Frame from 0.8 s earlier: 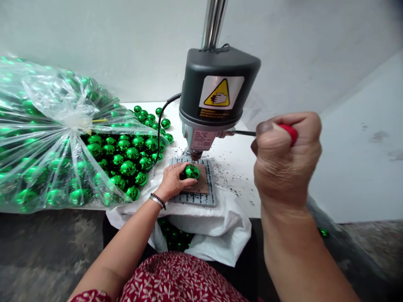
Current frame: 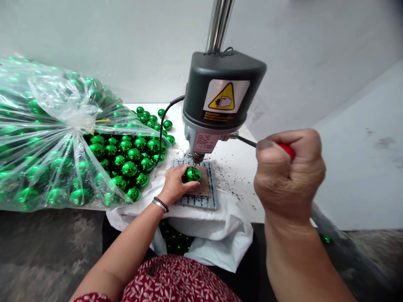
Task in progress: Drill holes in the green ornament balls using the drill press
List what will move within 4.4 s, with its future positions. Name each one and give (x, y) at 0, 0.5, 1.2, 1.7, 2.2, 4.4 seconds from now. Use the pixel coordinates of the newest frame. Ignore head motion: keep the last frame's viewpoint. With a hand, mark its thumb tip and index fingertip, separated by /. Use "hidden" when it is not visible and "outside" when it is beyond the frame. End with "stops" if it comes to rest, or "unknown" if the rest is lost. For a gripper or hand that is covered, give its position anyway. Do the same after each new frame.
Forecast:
drill press lever with red knob: (285, 152) (291, 143) (291, 142) (280, 158) (267, 173) (299, 124)
left hand: (198, 183)/(194, 170) (199, 183)/(194, 172) (198, 182)/(192, 171) (199, 182)/(191, 171) (199, 182)/(192, 171) (171, 168)/(173, 163)
right hand: (263, 144)/(261, 149) (269, 136)/(266, 143) (269, 134)/(267, 141) (260, 151)/(260, 155) (248, 164)/(249, 165) (274, 110)/(272, 121)

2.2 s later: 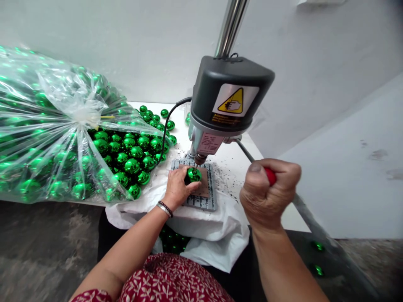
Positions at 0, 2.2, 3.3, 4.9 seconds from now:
drill press lever with red knob: (269, 175) (302, 131) (307, 98) (278, 166)
shiny green ornament ball: hidden (176, 173) (192, 174) (194, 175)
left hand: (199, 183)/(193, 171) (173, 167)/(175, 162) (193, 180)/(192, 165) (198, 184)/(195, 170)
right hand: (251, 166)/(252, 167) (280, 116)/(277, 126) (284, 81)/(289, 102) (261, 156)/(264, 159)

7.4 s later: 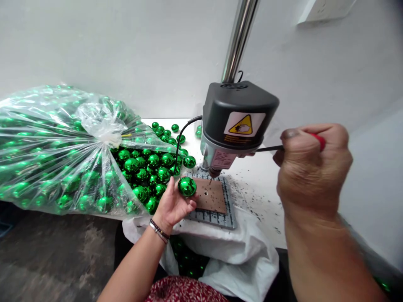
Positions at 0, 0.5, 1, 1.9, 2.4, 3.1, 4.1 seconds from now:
drill press lever with red knob: hidden hidden (317, 141) (318, 141) (318, 142) (318, 142) (304, 176)
shiny green ornament ball: (187, 187) (179, 183) (191, 185) (207, 190) (203, 183) (208, 189) (208, 190)
left hand: (176, 175)/(186, 180) (169, 177)/(182, 181) (196, 184)/(189, 175) (209, 200)/(209, 180) (208, 187)/(204, 177) (210, 197)/(208, 180) (211, 199)/(208, 181)

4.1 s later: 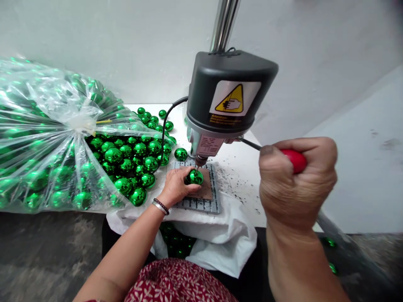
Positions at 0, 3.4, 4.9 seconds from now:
drill press lever with red knob: (293, 160) hidden (287, 131)
shiny green ornament ball: (181, 154) (186, 171) (195, 178)
left hand: (198, 187)/(195, 169) (192, 176)/(188, 166) (196, 185)/(196, 168)

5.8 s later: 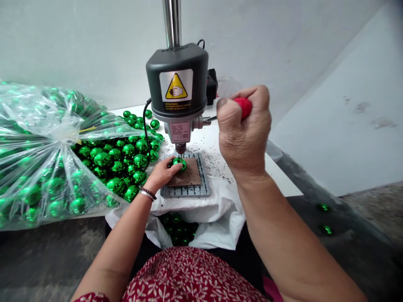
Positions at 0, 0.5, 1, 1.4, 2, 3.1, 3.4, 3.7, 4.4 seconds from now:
drill press lever with red knob: (242, 107) (241, 103) (230, 67) stops
shiny green ornament ball: (179, 164) (178, 164) (196, 172) (207, 181) (173, 172) (177, 161) (180, 166) (182, 165) (181, 163)
left hand: (181, 164)/(178, 158) (177, 168)/(176, 158) (172, 177)/(173, 163) (186, 196)/(190, 183) (177, 174)/(174, 167) (183, 168)/(177, 158) (185, 175)/(178, 159) (186, 174)/(179, 158) (183, 165)/(183, 162)
right hand: (223, 95)/(226, 106) (224, 91)/(224, 103) (203, 137)/(218, 111) (199, 185)/(201, 169) (197, 177)/(193, 171) (187, 161)/(179, 156) (191, 166)/(182, 161) (183, 166)/(180, 161) (182, 158)/(179, 158)

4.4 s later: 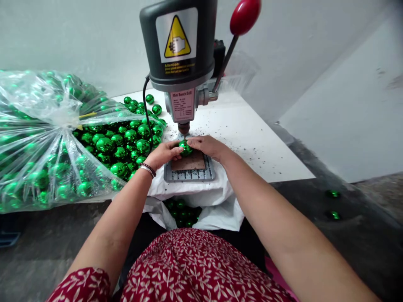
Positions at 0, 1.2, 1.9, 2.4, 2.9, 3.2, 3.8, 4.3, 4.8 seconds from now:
drill press lever with red knob: (245, 16) (245, 16) (232, 29) (259, 54) (254, 96) (249, 116) (239, 135) (262, 44) (265, 49)
shiny green ornament ball: (184, 148) (185, 152) (186, 152) (188, 152) (187, 152) (188, 152) (187, 152) (181, 171) hidden
left hand: (186, 149)/(187, 146) (190, 158)/(188, 146) (190, 159)/(188, 146) (190, 159)/(189, 146) (190, 159)/(188, 145) (191, 159)/(190, 147) (191, 159)/(190, 147) (183, 183)/(183, 165) (146, 166)/(148, 158)
right hand: (185, 142)/(182, 143) (189, 146)/(191, 145) outside/(239, 22) (233, 27)/(239, 56) (230, 81)/(240, 97) (229, 104)/(236, 113) (226, 123)/(232, 130) (239, 35)/(243, 57) (242, 15)/(239, 51)

